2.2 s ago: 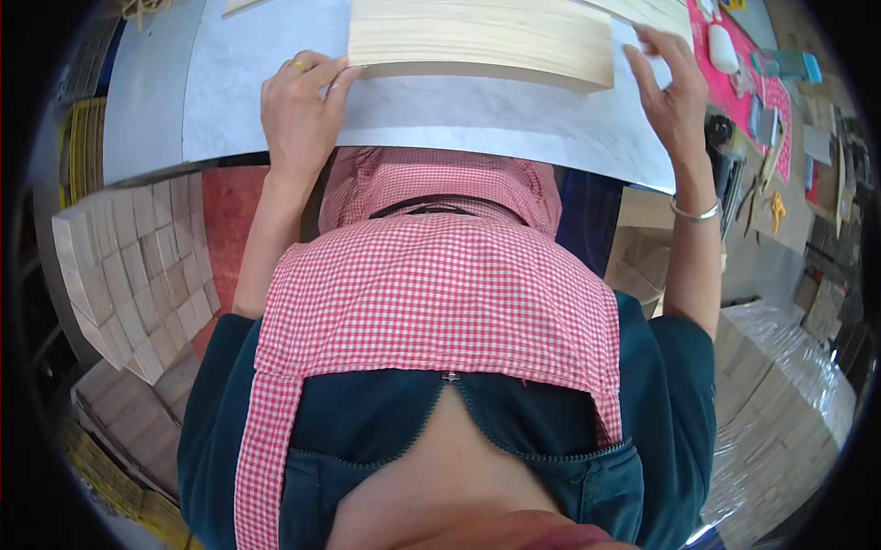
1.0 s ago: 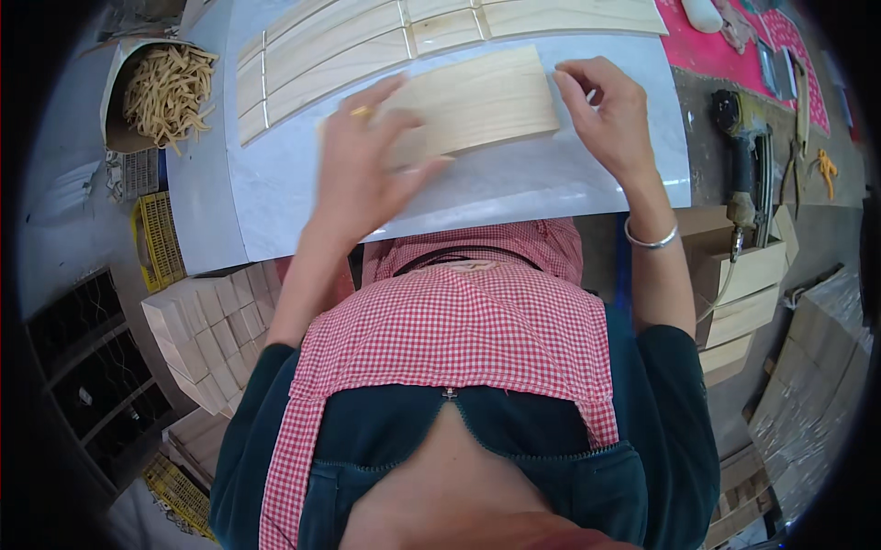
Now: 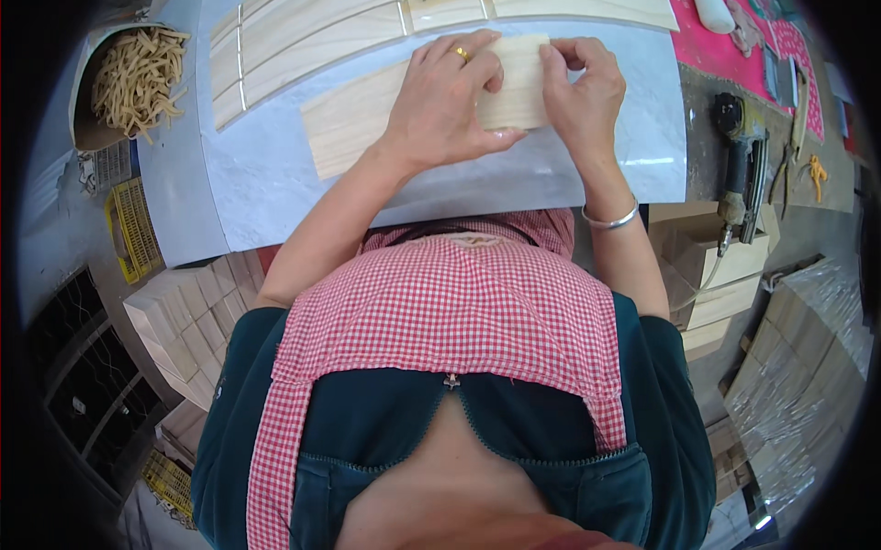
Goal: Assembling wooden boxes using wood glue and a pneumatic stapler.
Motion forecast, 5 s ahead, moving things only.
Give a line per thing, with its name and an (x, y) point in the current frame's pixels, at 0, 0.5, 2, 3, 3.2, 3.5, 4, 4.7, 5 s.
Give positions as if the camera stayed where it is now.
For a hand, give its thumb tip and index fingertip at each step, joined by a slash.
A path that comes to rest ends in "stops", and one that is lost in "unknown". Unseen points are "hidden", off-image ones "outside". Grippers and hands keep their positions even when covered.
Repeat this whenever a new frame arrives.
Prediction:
pneumatic stapler: (739, 154) (739, 154) (739, 154) (739, 154) (739, 154) (739, 154) (754, 156) (699, 169) (569, 189)
crumpled pink rag: (745, 30) (745, 30) (744, 28) (738, 109) (762, 48) (741, 38) stops
left hand: (510, 129)/(486, 91) (535, 127)/(500, 82) (518, 131)/(493, 96) (513, 129)/(490, 93) (519, 132)/(494, 97) (524, 133)/(497, 97) (519, 128)/(495, 93) (534, 106)/(506, 69) (544, 142)/(527, 98)
right hand: (549, 53)/(550, 51) (574, 127)/(571, 121) (746, 42)/(753, 36) (730, 123)/(734, 115) (753, 47)/(761, 50) (757, 72)/(766, 78) (723, 164)/(749, 161) (715, 172)/(723, 183) (651, 195)/(667, 181)

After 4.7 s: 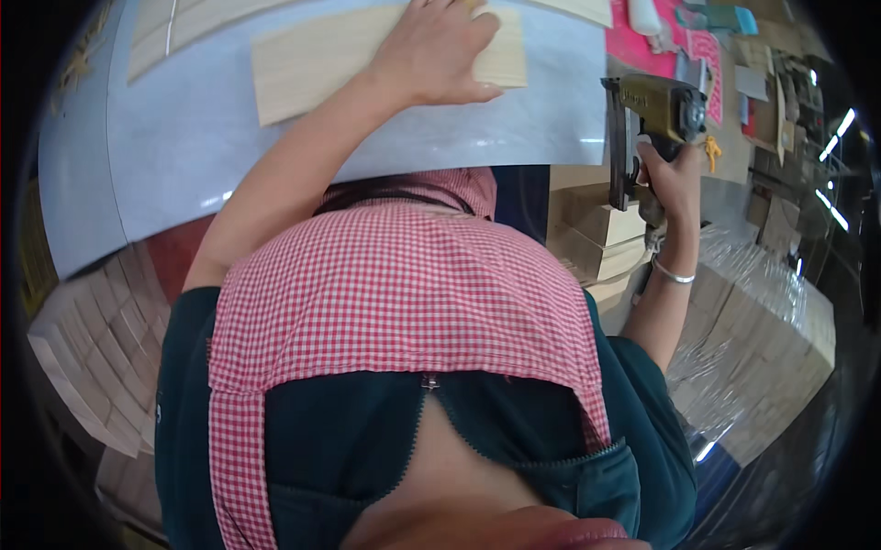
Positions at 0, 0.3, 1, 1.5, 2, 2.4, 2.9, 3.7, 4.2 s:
light wooden box: (390, 58) (394, 62) (398, 65) (400, 72) (401, 74) (402, 75) (401, 78) (465, 38) (485, 36)
pneumatic stapler: (655, 131) (530, 113) (457, 38) outside outside outside outside (453, 121) (367, 125)
left hand: (496, 71)/(478, 34) (503, 103)/(486, 63) (504, 97)/(490, 58) (497, 97)/(485, 57) (504, 85)/(498, 41) (503, 90)/(498, 42) (505, 93)/(503, 39) (395, 95)/(379, 50) (423, 89)/(403, 43)
right hand: (642, 141)/(647, 151) (602, 152)/(613, 143) (594, 144)/(607, 140) (592, 112)/(605, 112) (595, 112)/(606, 113) (605, 75)/(617, 86) (598, 52)/(612, 70) (595, 120)/(607, 135) (579, 123)/(590, 137)

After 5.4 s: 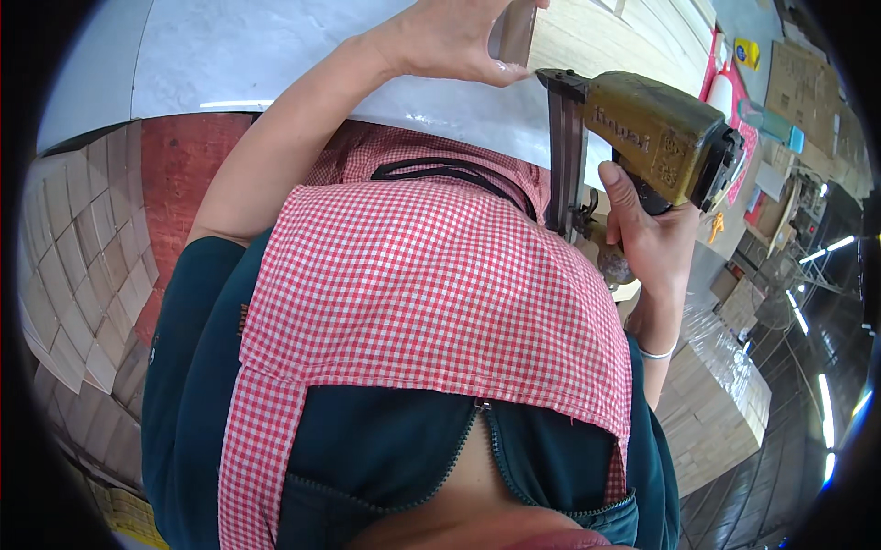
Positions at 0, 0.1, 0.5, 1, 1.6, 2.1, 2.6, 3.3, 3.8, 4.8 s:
light wooden box: (571, 44) (566, 40) (561, 55) (561, 55) (561, 55) (561, 55) (561, 55) (561, 55) (561, 55) (591, 58)
pneumatic stapler: (639, 146) (634, 139) (634, 90) (651, 67) (650, 28) (651, 35) (705, 95) (705, 98) (705, 94) (707, 182)
left hand: (522, 80)/(531, 17) (517, 77)/(532, 10) (446, 62)/outside (428, 35)/outside (376, 74)/(361, 75) (428, 41)/(404, 48) (421, 45)/(389, 46) (415, 50)/(387, 53) (412, 55)/(387, 54) (501, 74)/(490, 24)
right hand: (607, 165)/(617, 164) (601, 166)/(617, 153) (604, 124)/(620, 102) (626, 101)/(639, 96) (636, 55)/(648, 72) (638, 63)/(650, 83) (690, 103)/(695, 124) (687, 107)/(689, 122) (688, 107)/(692, 121) (684, 188)/(697, 185)

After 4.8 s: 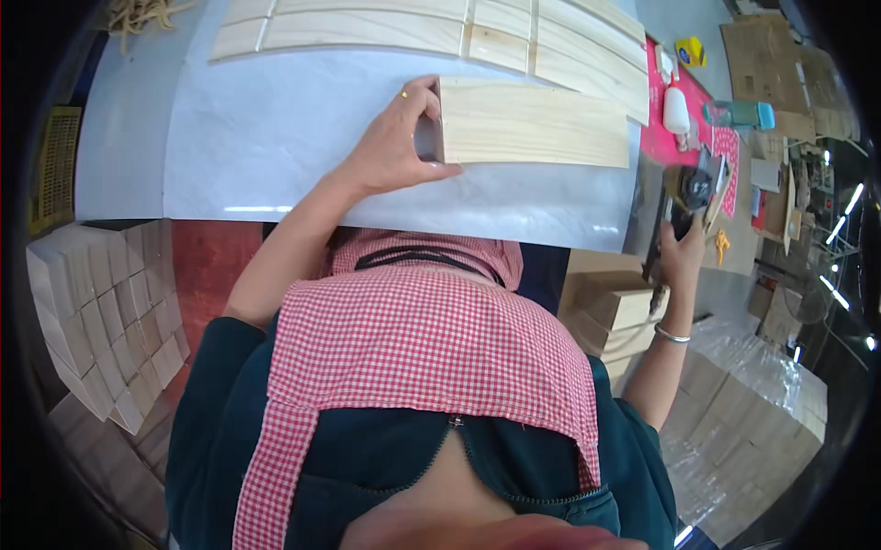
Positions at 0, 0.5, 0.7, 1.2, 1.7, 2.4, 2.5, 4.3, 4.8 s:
light wooden box: (526, 124) (378, 51) (380, 54) (385, 75) (374, 50) (116, 446) (115, 440) (107, 430) (107, 430)
pneumatic stapler: (684, 203) (649, 207) (649, 211) (649, 213) (647, 237) stops
left hand: (450, 162)/(429, 120) (343, 139)/(360, 159) (328, 163)/(337, 180) (348, 134)/(340, 136) (402, 143)/(402, 129) (113, 431)/(107, 434) (120, 438)/(118, 442) (192, 244)/(176, 234) (167, 251)/(152, 243)
right hand: (666, 219)/(680, 211) (644, 220)/(667, 213) (647, 223)/(664, 217) (653, 215)/(667, 210) (471, 149)/(479, 125) (489, 130)/(495, 112) (488, 130)/(493, 111) (494, 145)/(498, 129) (489, 145)/(493, 129)

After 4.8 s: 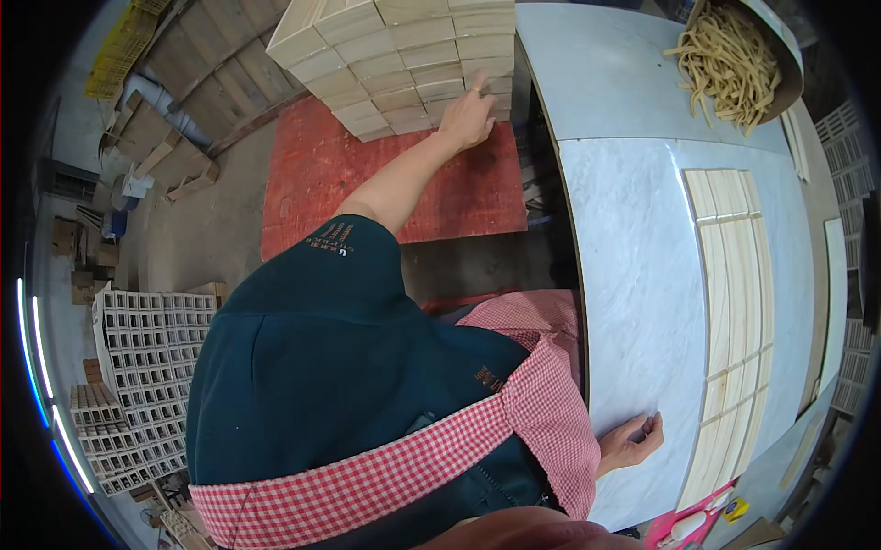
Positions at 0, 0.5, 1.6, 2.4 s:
long grooved wooden strip: (716, 346) (716, 346) (707, 338) (701, 360)
left hand: (484, 121)/(489, 103) (480, 99)/(482, 82) (658, 223)/(662, 209) (679, 176)/(684, 177)
right hand: (646, 419)/(657, 417) (646, 417)/(657, 414) (676, 485)/(698, 479) (672, 503)/(677, 504)

